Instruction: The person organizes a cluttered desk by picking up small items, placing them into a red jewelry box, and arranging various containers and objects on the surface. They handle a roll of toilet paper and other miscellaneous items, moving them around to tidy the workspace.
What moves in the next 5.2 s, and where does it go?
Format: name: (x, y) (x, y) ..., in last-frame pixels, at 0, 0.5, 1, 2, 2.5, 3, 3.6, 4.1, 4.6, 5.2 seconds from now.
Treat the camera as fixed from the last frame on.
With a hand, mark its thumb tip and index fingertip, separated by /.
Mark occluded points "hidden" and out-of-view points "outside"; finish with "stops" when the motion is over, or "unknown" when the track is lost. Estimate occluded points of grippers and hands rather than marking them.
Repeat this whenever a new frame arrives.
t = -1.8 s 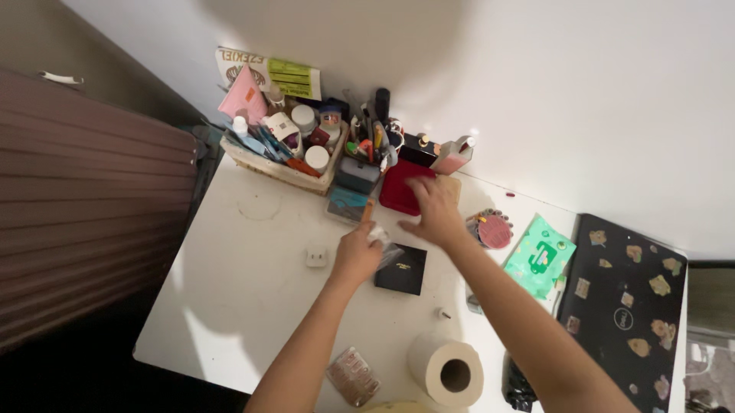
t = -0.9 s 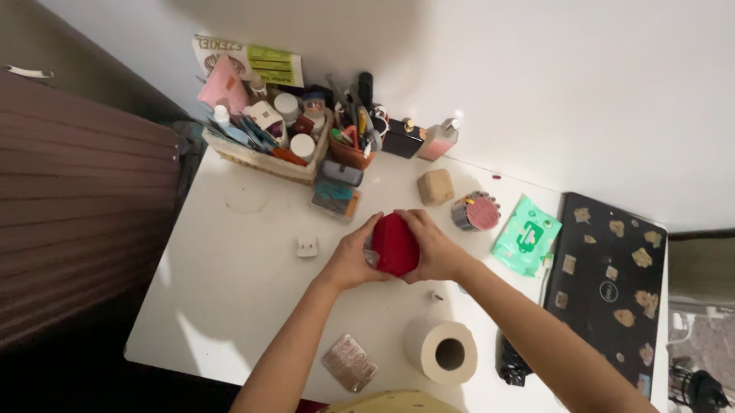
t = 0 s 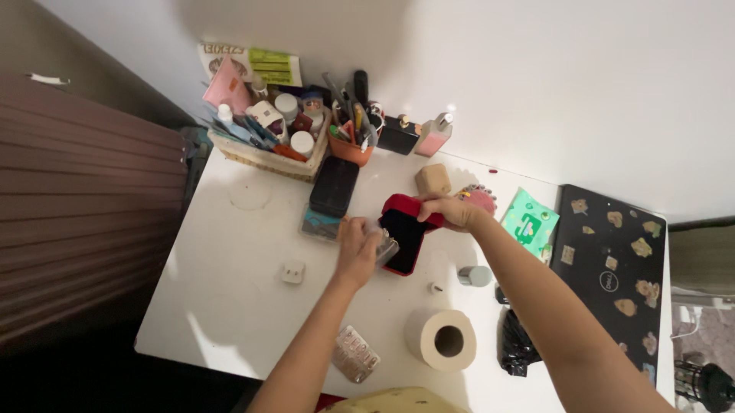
red velvet jewelry box: (404, 233) (410, 223) (389, 237) (467, 140) (498, 142) (421, 147) (443, 133) (432, 151) (422, 169) (422, 169)
small clear plastic jewelry bag: (384, 245) (403, 238) hidden hidden hidden hidden hidden hidden hidden hidden
flat black square box: hidden hidden hidden (413, 182) (421, 190) (409, 207) (439, 181) (439, 146) (420, 158) (420, 158)
small beige box: (433, 180) (433, 180) (433, 180) (433, 180) (433, 180) (433, 180) (448, 164) (462, 150) (454, 164) (454, 164)
round patterned container with pink top: (478, 201) (478, 201) (478, 201) (478, 201) (478, 201) (478, 201) (478, 201) (478, 201) (486, 187) (431, 134)
left hand: (380, 232)/(370, 220) (400, 241)/(395, 226) (410, 287)/(359, 224) (396, 198)/(415, 163) (400, 223)/(410, 182) (382, 249)/(394, 193) (408, 218)/(429, 165) (423, 155)/(428, 127) (405, 233)/(400, 209) (416, 209)/(407, 187)
right hand: (421, 215)/(408, 204) (419, 220)/(398, 202) (392, 272)/(385, 213) (448, 204)/(463, 146) (475, 215)/(491, 157) (399, 199)/(398, 162) (433, 181)/(430, 158) (445, 181)/(460, 145) (476, 198)/(495, 169) (410, 162)/(444, 117)

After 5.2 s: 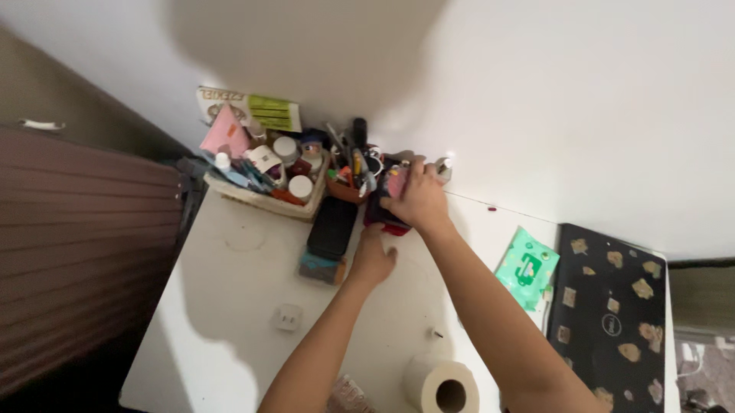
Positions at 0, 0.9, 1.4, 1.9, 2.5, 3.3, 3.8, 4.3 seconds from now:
dark gray power bank: (332, 226) (338, 216) (335, 214) (332, 226) (326, 224) (457, 197) (466, 196) (449, 213)
clear plastic case with teal and orange contents: (322, 268) (335, 250) (337, 245) (332, 257) (324, 253) (324, 218) (333, 207) (316, 239)
round patterned container with pink top: (397, 181) (386, 202) stops
white plug adapter: (287, 318) (287, 318) (287, 318) (287, 318) (287, 318) (287, 318) (287, 318) (269, 309)
left hand: (393, 248)/(383, 225) (360, 274)/(318, 235) (362, 267)/(325, 236) (355, 284)/(315, 233) (357, 277)/(318, 237) (349, 237)/(332, 219) (354, 239)/(343, 212) (282, 323)/(275, 282)
right hand: (381, 206)/(414, 158) (345, 236)/(332, 203) (346, 232)/(338, 208) (349, 244)/(333, 222) (345, 240)/(338, 215) (470, 213)/(472, 185) (463, 213)/(487, 186) (465, 198)/(491, 175)

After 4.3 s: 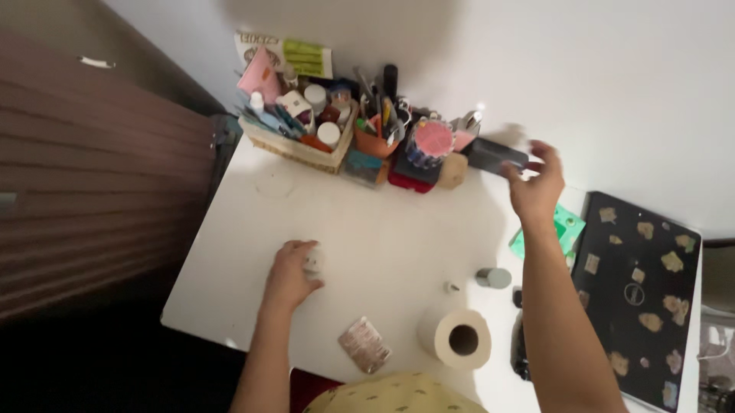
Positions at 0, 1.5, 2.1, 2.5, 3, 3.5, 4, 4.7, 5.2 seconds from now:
white plug adapter: (312, 263) (356, 177) stops
small jar with pale blue lid: (494, 278) (493, 261) (402, 244) (366, 205) (381, 176) stops
small white cap-shaped piece: (451, 287) (451, 287) (451, 287) (451, 287) (451, 287) (451, 287) (482, 256) (402, 225) (370, 212)
left hand: (319, 283)/(314, 245) (478, 280)/(471, 237) (382, 236)/(397, 238) (358, 216)/(353, 211) (373, 231)/(367, 223) (419, 308)/(428, 280) (466, 278)/(470, 246) (403, 233)/(398, 214) (373, 217)/(368, 203)
right hand: (503, 169)/(531, 146) (499, 250)/(486, 235) (410, 257)/(409, 218) (385, 213)/(374, 194) (415, 222)/(417, 204) (462, 291)/(457, 260) (482, 267)/(480, 244) (401, 237)/(402, 214) (388, 244)/(382, 225)

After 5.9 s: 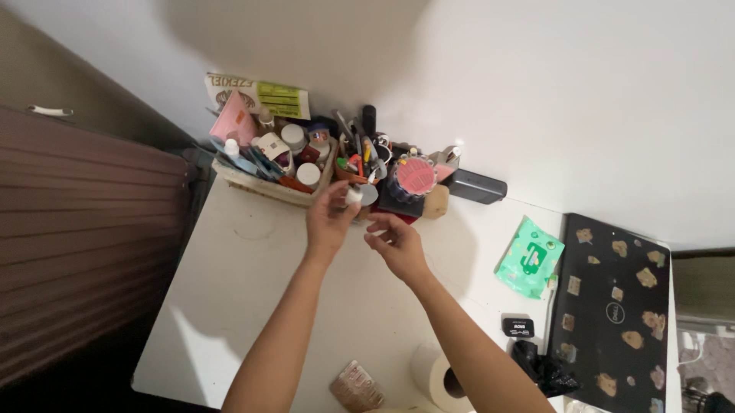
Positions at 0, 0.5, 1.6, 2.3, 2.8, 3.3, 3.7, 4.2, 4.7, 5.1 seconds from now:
small beige box: (435, 202) (435, 202) (438, 213) (454, 210) (494, 138) (469, 201) (467, 156) (432, 162) (417, 169) (402, 173)
round patterned container with pink top: (415, 178) (415, 178) (415, 178) (415, 178) (422, 167) (422, 170) (423, 170) (419, 182) (416, 193) (400, 196)
small white cap-shaped piece: (353, 196) (367, 192) (375, 182) stops
left hand: (357, 204)/(348, 188) (374, 204)/(351, 185) (361, 225)/(360, 217) (391, 245)/(388, 229) (430, 213)/(424, 183) (423, 188)/(425, 160) (417, 181)/(419, 145) (422, 234)/(405, 191) (418, 242)/(403, 219) (406, 237)/(362, 212)
right hand: (369, 238)/(370, 220) (428, 233)/(444, 209) (427, 233)/(450, 200) (436, 226)/(464, 191) (476, 167)/(510, 124) (456, 225)/(472, 191) (455, 185)/(478, 139) (423, 190)/(442, 138) (445, 212)/(444, 177) (410, 234)/(423, 180)

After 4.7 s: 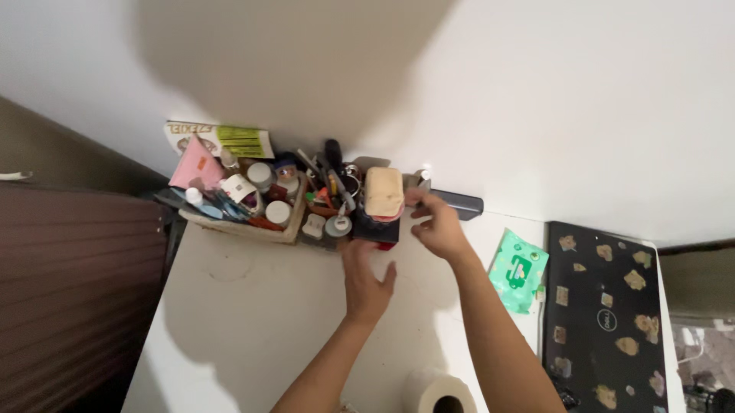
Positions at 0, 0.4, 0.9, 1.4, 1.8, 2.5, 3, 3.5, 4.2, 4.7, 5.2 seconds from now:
red velvet jewelry box: (382, 244) (367, 240) (372, 231) (384, 243) (375, 256) (366, 246) (363, 221) (367, 225) (368, 215) stops
flat black square box: (377, 231) (367, 230) (368, 224) (369, 239) (365, 250) (360, 238) (362, 209) (365, 212) (368, 202) stops
small beige box: (384, 190) (371, 195) (369, 194) (371, 212) (372, 223) (364, 207) (367, 174) (369, 176) (375, 170) (380, 172) (380, 172)
round patterned container with pink top: (385, 215) (372, 218) (371, 217) (372, 235) (372, 247) (367, 230) (370, 197) (373, 199) (375, 191) stops
black perfume bottle with gold top: (372, 178) (372, 178) (372, 178) (372, 178) (372, 178) (388, 160) (428, 232) (426, 238) (426, 238) (415, 205) (409, 205)
pink glass perfume bottle: (420, 184) (420, 184) (420, 184) (420, 184) (420, 184) (420, 184) (420, 184) (406, 177) (415, 178) (417, 171) (417, 171)
left hand: (392, 265)/(373, 244) (383, 260)/(336, 239) (381, 262)/(340, 238) (384, 275)/(339, 253) (378, 283)/(338, 264) (384, 255)/(339, 248) (386, 227)/(339, 221) (389, 230)/(351, 226) (392, 218)/(358, 214) (393, 257)/(384, 245) (413, 254)/(406, 229)
right hand: (416, 231)/(411, 196) (385, 257)/(392, 200) (389, 252)/(395, 198) (386, 263)/(391, 211) (418, 219)/(402, 196) (406, 161)/(408, 148) (437, 233)/(440, 225) (403, 181)/(414, 163) (413, 182)/(433, 159) (421, 216)/(428, 198) (414, 213)/(422, 194)

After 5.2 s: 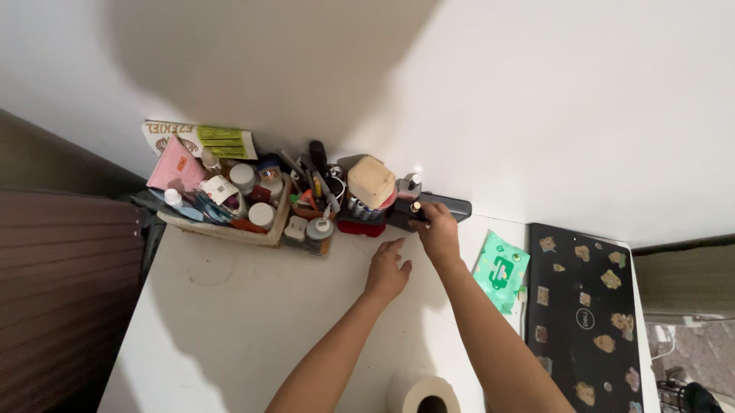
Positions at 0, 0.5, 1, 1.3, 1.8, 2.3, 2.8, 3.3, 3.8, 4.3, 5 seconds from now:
dark gray power bank: (446, 208) (446, 208) (446, 208) (446, 208) (446, 208) (446, 208) (446, 216) (382, 275) (375, 270) (357, 242) (357, 242)
pink glass perfume bottle: (409, 187) (409, 187) (417, 195) (418, 196) (426, 206) stops
left hand: (408, 264)/(402, 239) (405, 267)/(394, 241) (412, 245)/(402, 223) (411, 248)/(404, 242) (414, 249)/(399, 242) (400, 240)/(399, 230) (392, 278)/(395, 260) (375, 298)/(354, 265) (368, 298)/(354, 274) (380, 332)/(382, 310) (364, 326)/(362, 305)
right hand: (411, 223)/(419, 205) (396, 222)/(416, 211) (414, 204)/(424, 186) (414, 203)/(426, 185) (412, 207)/(430, 207) (417, 204)/(431, 193) (458, 231)/(464, 204) (398, 272)/(401, 252) (386, 280)/(408, 245) (463, 282)/(505, 266) (448, 233)/(447, 223)

